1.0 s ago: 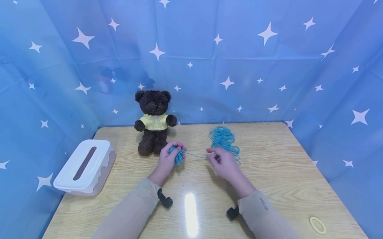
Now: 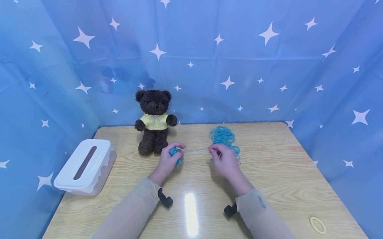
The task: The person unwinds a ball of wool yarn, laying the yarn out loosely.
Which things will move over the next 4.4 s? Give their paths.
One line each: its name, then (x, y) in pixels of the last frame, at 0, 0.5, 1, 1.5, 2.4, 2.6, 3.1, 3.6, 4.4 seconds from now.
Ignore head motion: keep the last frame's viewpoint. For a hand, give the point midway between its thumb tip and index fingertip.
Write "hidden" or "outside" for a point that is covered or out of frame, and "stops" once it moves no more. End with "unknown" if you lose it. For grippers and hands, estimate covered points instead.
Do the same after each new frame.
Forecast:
right hand: (214, 149) (236, 149) (246, 156) (240, 152) (202, 152) (208, 148) (231, 146) (247, 154) (212, 155)

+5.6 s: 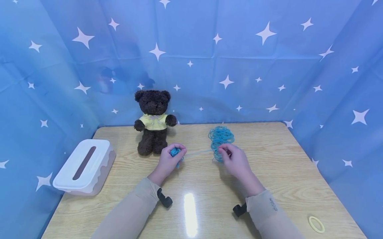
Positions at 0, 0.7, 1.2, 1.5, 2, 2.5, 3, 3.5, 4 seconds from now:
right hand: (224, 149) (247, 154) (234, 153) (204, 154) (197, 157) (224, 150) (245, 156) (244, 157) (200, 156)

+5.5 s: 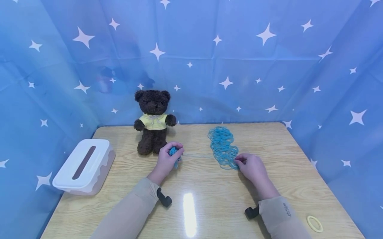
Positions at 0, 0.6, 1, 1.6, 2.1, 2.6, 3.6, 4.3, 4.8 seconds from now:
right hand: (240, 160) (194, 157) (196, 157) (228, 149) (244, 155) (237, 161) (198, 157) (199, 156) (229, 153)

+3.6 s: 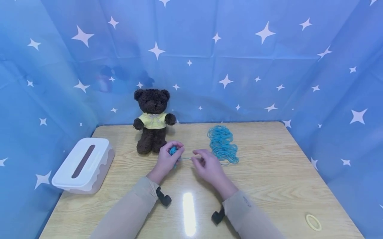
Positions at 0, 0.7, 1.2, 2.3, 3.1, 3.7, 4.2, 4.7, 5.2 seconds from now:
right hand: (198, 156) (199, 155) (229, 152) (222, 157) (195, 164) (230, 153) (245, 158) (232, 161) (220, 159)

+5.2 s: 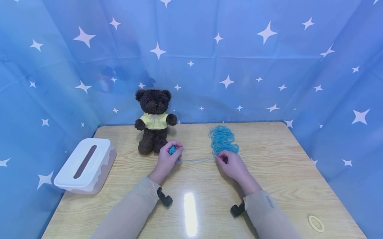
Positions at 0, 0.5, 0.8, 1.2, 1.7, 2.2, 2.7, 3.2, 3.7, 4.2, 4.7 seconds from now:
right hand: (222, 159) (193, 155) (190, 158) (212, 149) (240, 150) (245, 160) (215, 155) (190, 159) (203, 156) (232, 152) (244, 158)

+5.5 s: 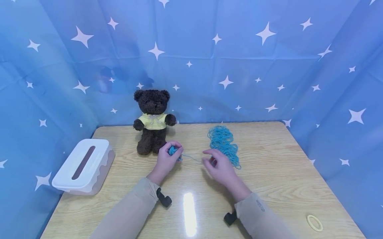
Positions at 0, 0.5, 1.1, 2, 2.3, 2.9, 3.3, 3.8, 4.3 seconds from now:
right hand: (208, 156) (191, 159) (215, 154) (249, 159) (243, 157) (192, 159) (199, 158) (228, 151) (246, 156)

